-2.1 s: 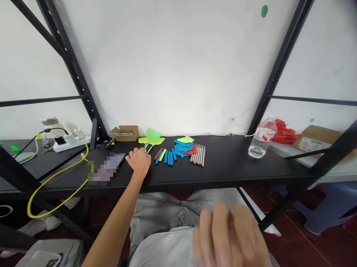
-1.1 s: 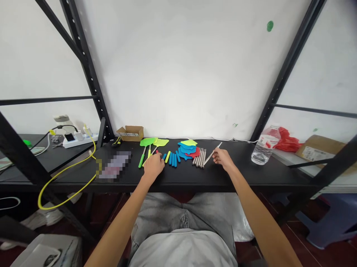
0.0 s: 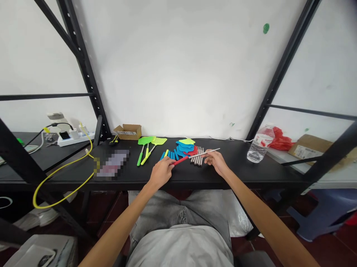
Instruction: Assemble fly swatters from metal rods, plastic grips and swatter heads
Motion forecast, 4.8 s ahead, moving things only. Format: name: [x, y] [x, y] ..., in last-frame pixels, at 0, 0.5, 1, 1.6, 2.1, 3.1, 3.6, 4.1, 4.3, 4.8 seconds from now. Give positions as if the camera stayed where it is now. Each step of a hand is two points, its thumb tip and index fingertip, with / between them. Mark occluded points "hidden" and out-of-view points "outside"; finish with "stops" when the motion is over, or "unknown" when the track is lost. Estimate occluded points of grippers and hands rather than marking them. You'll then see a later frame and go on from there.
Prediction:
red plastic grip: [180, 161] [182, 163] [182, 163] [177, 163] [173, 161] [173, 162] [175, 162] stops
metal rod: [205, 153] [204, 154] [204, 155] [190, 153] [180, 147] [181, 147] [185, 149] stops
red swatter head: [194, 151] [194, 151] [194, 151] [192, 153] [191, 154] [194, 142] [200, 141] [201, 140] stops
right hand: [207, 152]/[206, 152] [206, 152]/[206, 153] [206, 154]/[206, 154] [186, 156]/[185, 155] [190, 158]/[193, 156] [201, 136]/[199, 136] [202, 138]/[196, 139] [204, 137]/[197, 138] stops

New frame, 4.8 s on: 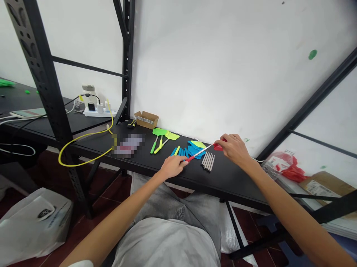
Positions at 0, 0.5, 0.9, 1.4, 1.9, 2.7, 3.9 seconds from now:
red plastic grip: [189, 159] [189, 160] [189, 161] [179, 150] [170, 148] [156, 146] [156, 146]
metal rod: [204, 150] [204, 152] [203, 155] [189, 141] [165, 142] stops
red swatter head: [219, 146] [221, 145] [220, 146] [204, 130] [172, 137] [175, 138] [175, 138]
blue plastic grip: [174, 151] [174, 151] [174, 151] [174, 151] [174, 151] [184, 146] [199, 159]
metal rod: [213, 163] [213, 163] [213, 163] [213, 163] [213, 163] [220, 155] [215, 145]
left hand: [186, 162]/[187, 165] [187, 163]/[187, 166] [186, 164]/[188, 164] [178, 153]/[178, 153] [163, 147]/[160, 145] [178, 151]/[176, 151] [197, 162]/[195, 165]
right hand: [223, 144]/[215, 143] [224, 145]/[215, 146] [220, 147]/[213, 149] [225, 149]/[221, 138] [217, 166]/[215, 167] [217, 157]/[218, 161] [204, 152]/[201, 153]

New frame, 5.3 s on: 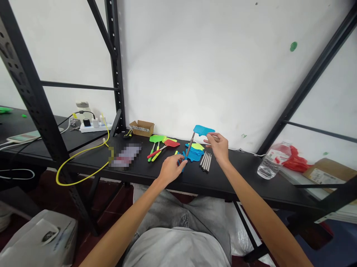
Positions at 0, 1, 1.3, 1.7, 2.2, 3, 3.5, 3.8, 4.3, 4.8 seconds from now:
blue plastic grip: [185, 158] [185, 159] [185, 158] [185, 159] [184, 159] [156, 153] [156, 155] stops
metal rod: [190, 144] [191, 145] [188, 146] [189, 146] [188, 148] [160, 147] [154, 146] stops
blue swatter head: [204, 131] [202, 115] [197, 118] [198, 118] [198, 120] [166, 139] [155, 139] stops
metal rod: [209, 162] [209, 162] [209, 162] [209, 162] [209, 162] [209, 162] [209, 162] [209, 162] [213, 164] [215, 154]
left hand: [186, 161]/[185, 162] [186, 162]/[186, 161] [186, 161]/[185, 161] [187, 163]/[187, 160] [186, 163]/[185, 165] [160, 152]/[159, 151] [158, 156]/[163, 155] [180, 164]/[182, 161] [178, 165]/[179, 164] [174, 160]/[178, 155]
right hand: [208, 135]/[208, 135] [204, 130]/[206, 129] [200, 133]/[200, 133] [198, 133]/[196, 130] [197, 135]/[191, 134] [210, 161]/[207, 158] [211, 163]/[210, 162] [212, 163]/[214, 161] [211, 162]/[213, 165] [217, 151]/[214, 154]

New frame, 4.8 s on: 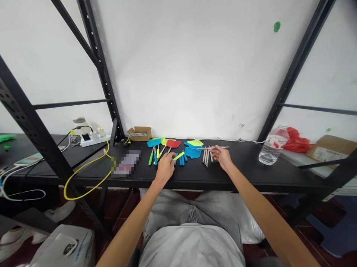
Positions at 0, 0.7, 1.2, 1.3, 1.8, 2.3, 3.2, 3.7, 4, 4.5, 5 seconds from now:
yellow plastic grip: [178, 156] [183, 159] [181, 159] [182, 160] [185, 161] [172, 155] [171, 158] [172, 157] [172, 157] [172, 158] [165, 154]
metal rod: [213, 148] [206, 152] [204, 155] [204, 154] [204, 154] [182, 145] [182, 146] [182, 147] [183, 146] [182, 148] [171, 143]
yellow swatter head: [195, 142] [195, 142] [195, 142] [195, 142] [195, 142] [194, 143] [197, 126] [195, 126] [195, 125] [194, 129] [178, 128]
left hand: [174, 160]/[177, 155] [175, 160]/[181, 159] [173, 161]/[179, 161] [174, 161]/[179, 161] [180, 164]/[186, 161] [175, 157]/[177, 156] [174, 157]/[178, 158] [174, 157]/[178, 160] [174, 158]/[177, 160] [174, 159]/[178, 161] [164, 161]/[171, 150]
right hand: [215, 145]/[212, 148] [208, 149]/[204, 152] [207, 151]/[203, 154] [207, 151]/[203, 154] [203, 152]/[199, 154] [194, 147]/[194, 147] [193, 133]/[193, 133] [191, 135]/[189, 135] [191, 135]/[191, 134] [188, 139]/[190, 139] [213, 147]/[213, 145]

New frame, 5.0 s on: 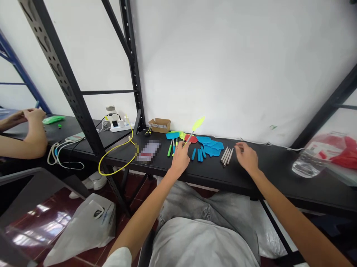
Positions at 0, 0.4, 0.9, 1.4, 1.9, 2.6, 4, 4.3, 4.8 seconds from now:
yellow plastic grip: [184, 147] [180, 148] [175, 150] stops
metal rod: [190, 137] [181, 144] [176, 142] stops
yellow swatter head: [198, 123] [184, 137] [177, 135] stops
blue plastic grip: [194, 154] [194, 154] [194, 154] [196, 150] [202, 154] [202, 155] [190, 148] stops
metal rod: [230, 156] [230, 156] [237, 153] [247, 151] [238, 151] [236, 151] [196, 137] stops
blue swatter head: [213, 146] [213, 146] [213, 146] [213, 146] [213, 146] [213, 146] [208, 145] [207, 144] [211, 133]
left hand: [182, 154]/[190, 144] [183, 154]/[184, 152] [193, 159]/[195, 157] [191, 155]/[194, 149] [195, 157]/[200, 154] [195, 157]/[201, 154] [190, 150]/[194, 148] stops
right hand: [236, 147]/[235, 145] [227, 155]/[228, 156] [232, 156]/[234, 154] [240, 148]/[242, 152] [231, 148]/[226, 150] [231, 149]/[224, 150] [208, 146]/[208, 144] [209, 147]/[207, 143] [213, 137]/[214, 137]

